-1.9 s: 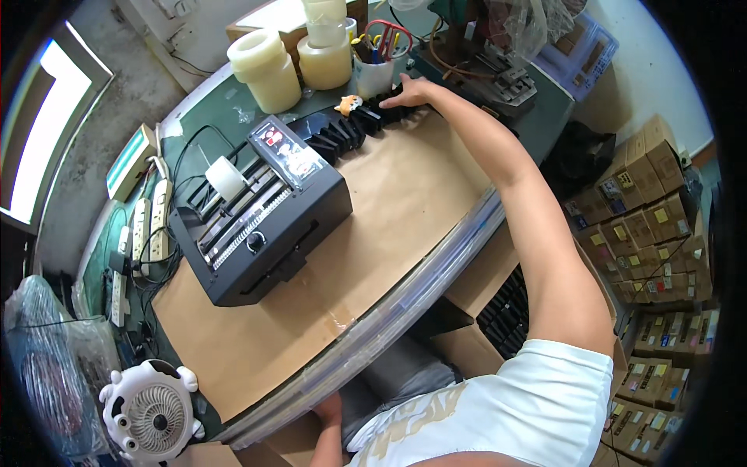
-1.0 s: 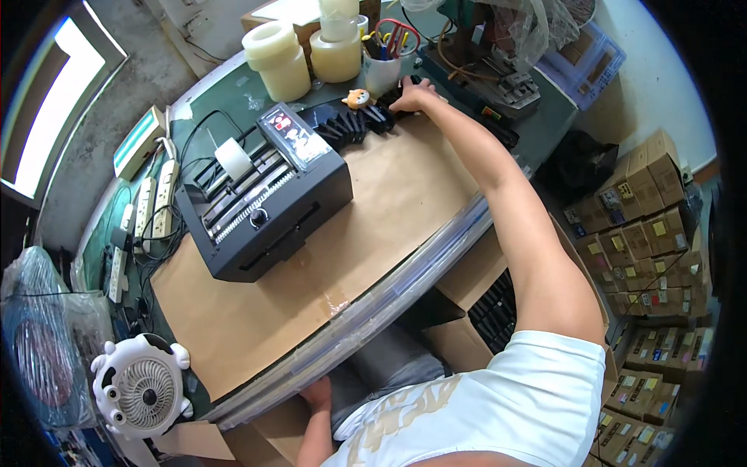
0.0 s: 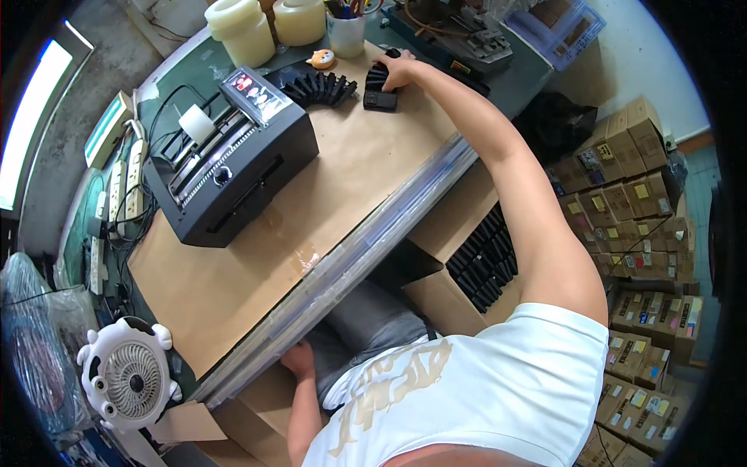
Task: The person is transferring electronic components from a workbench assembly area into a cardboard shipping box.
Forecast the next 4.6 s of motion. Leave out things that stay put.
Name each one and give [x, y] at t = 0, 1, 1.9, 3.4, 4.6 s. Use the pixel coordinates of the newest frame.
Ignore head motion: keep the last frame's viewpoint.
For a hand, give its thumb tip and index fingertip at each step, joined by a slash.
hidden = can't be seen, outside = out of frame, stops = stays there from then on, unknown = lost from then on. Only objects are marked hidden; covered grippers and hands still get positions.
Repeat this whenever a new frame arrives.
stack of black electronic components: [381, 72] [548, 245] [528, 264] [527, 260] [525, 258]
left hand: [294, 335]/[286, 334] [278, 336]/[274, 336] stops
right hand: [387, 91]/[376, 65] [537, 263]/[549, 234] [523, 282]/[537, 251] [522, 277]/[535, 253] [546, 249]/[544, 251]

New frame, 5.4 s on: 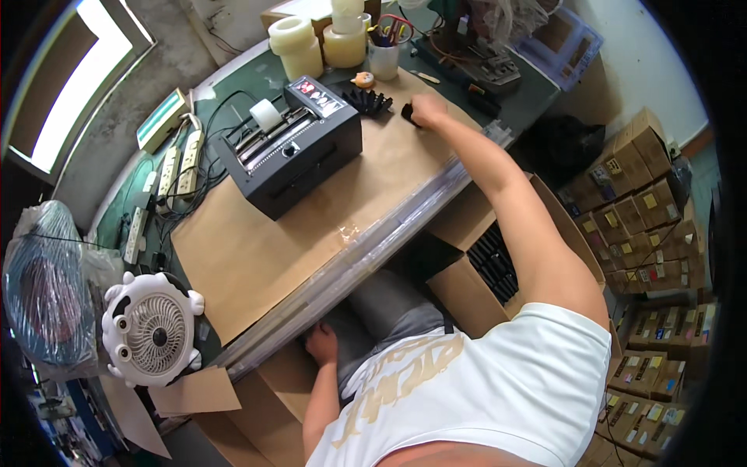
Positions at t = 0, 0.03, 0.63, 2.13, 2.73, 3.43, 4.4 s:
stack of black electronic components: [369, 103] [369, 103] [369, 101] [356, 104] [364, 112] [400, 136] hidden
left hand: [321, 327]/[317, 327] [320, 328]/[316, 327] [322, 323]/[319, 324] [323, 328]/[319, 331] [319, 326]/[315, 327] [305, 328]/[301, 330] [307, 324]/[302, 327]
right hand: [412, 114]/[412, 107] [412, 113]/[413, 107] [372, 85]/[387, 93] [337, 82]/[357, 104] [352, 109]/[363, 96] [391, 148]/[391, 125] [519, 172]/[517, 149]

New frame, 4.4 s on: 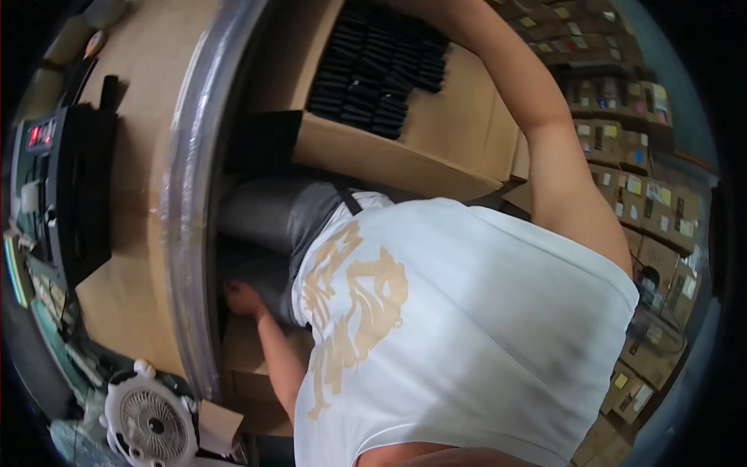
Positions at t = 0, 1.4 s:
right hand: outside [423, 138]/[412, 116]

